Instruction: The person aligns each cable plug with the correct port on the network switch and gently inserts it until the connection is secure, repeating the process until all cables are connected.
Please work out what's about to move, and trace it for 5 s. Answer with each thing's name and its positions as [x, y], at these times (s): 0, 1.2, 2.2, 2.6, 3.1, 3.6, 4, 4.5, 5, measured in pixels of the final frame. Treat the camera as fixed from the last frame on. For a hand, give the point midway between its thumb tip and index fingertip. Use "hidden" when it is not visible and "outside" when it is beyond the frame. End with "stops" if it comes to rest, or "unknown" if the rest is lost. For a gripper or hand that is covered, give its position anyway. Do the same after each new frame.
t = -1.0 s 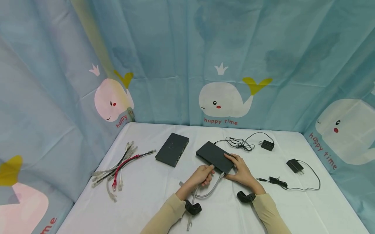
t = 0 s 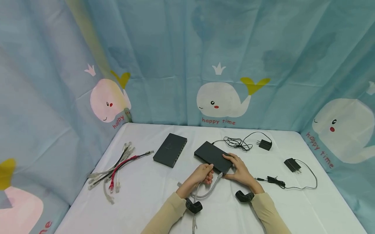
black ethernet cable: [124, 162] [124, 162] [124, 162] [124, 163] [124, 162] [126, 160] [129, 160] [139, 174] [174, 154]
left hand: [211, 171] [209, 172] [152, 150] [145, 152] [145, 151] [147, 147] [151, 146] [161, 149] [176, 154]

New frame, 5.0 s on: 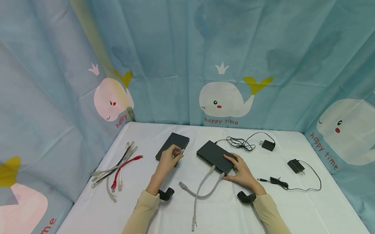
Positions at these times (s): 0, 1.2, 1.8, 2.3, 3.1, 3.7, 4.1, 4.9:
black ethernet cable: [176, 154] [185, 180] [188, 182] [189, 182] [192, 178] [194, 179] [194, 179] [190, 179]
left hand: [178, 154] [200, 168] [204, 169] [205, 167] [206, 164] [209, 165] [208, 166] [204, 165]

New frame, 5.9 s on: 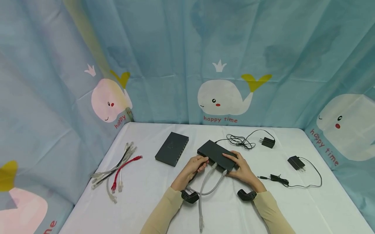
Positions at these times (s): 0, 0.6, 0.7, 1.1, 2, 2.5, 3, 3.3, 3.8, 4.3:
red ethernet cable: [121, 167] [121, 167] [121, 167] [121, 167] [121, 167] [121, 167] [120, 169] [121, 170] [141, 156] [153, 149]
left hand: [205, 162] [204, 164] [204, 164] [203, 162] [183, 154] [147, 149] [134, 157] [134, 158] [139, 156] [152, 150]

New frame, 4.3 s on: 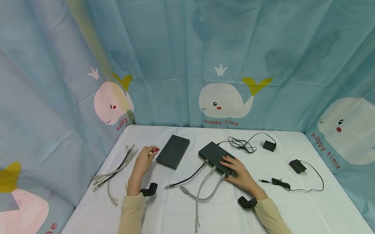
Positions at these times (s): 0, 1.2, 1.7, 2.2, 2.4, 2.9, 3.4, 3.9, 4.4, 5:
red ethernet cable: [154, 151] [171, 177] [174, 178] [178, 186] [191, 165] [191, 164] [187, 168] [188, 169] [188, 165] [197, 156]
left hand: [153, 152] [181, 161] [186, 158] [194, 159] [195, 158] [196, 157] [197, 156] [197, 158] [198, 156] [198, 155]

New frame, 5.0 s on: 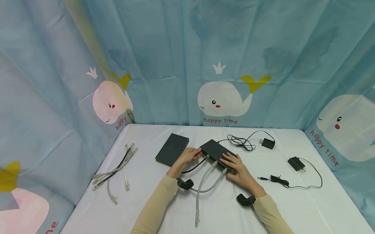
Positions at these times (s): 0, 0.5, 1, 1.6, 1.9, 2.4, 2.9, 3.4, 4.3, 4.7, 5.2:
red ethernet cable: [196, 155] [196, 155] [197, 152] [198, 152] [198, 153] [193, 160] [187, 168] [192, 163] [190, 164] [198, 155] [194, 160]

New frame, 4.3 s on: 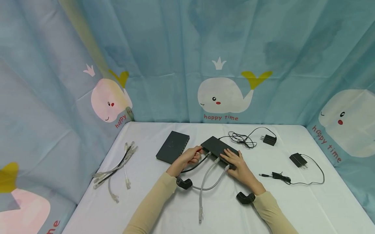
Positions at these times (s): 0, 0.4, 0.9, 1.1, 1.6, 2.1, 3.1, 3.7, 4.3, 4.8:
black network switch: [221, 151] [221, 152] [221, 151] [221, 151] [221, 152] [221, 153] [221, 154] [223, 153] [231, 146] [240, 139]
gray ethernet cable: [202, 187] [202, 187] [202, 187] [202, 187] [202, 187] [202, 187] [202, 187] [204, 189] [210, 177] [212, 161]
gray ethernet cable: [209, 189] [209, 189] [209, 189] [209, 189] [209, 189] [209, 189] [209, 189] [210, 197] [217, 185] [220, 169]
black ethernet cable: [192, 169] [192, 169] [192, 169] [192, 169] [192, 169] [192, 169] [192, 169] [186, 176] [211, 160] [211, 149]
red ethernet cable: [190, 162] [199, 153] [195, 158] [193, 159] [192, 162] [187, 165] [191, 163] [186, 169] [199, 155] [207, 140]
left hand: [199, 152] [199, 152] [200, 151] [200, 150] [201, 153] [189, 154] [189, 166] [208, 170] [210, 166] [211, 160]
right hand: [221, 163] [221, 163] [221, 163] [221, 163] [221, 164] [221, 165] [222, 168] [225, 167] [232, 160] [236, 151]

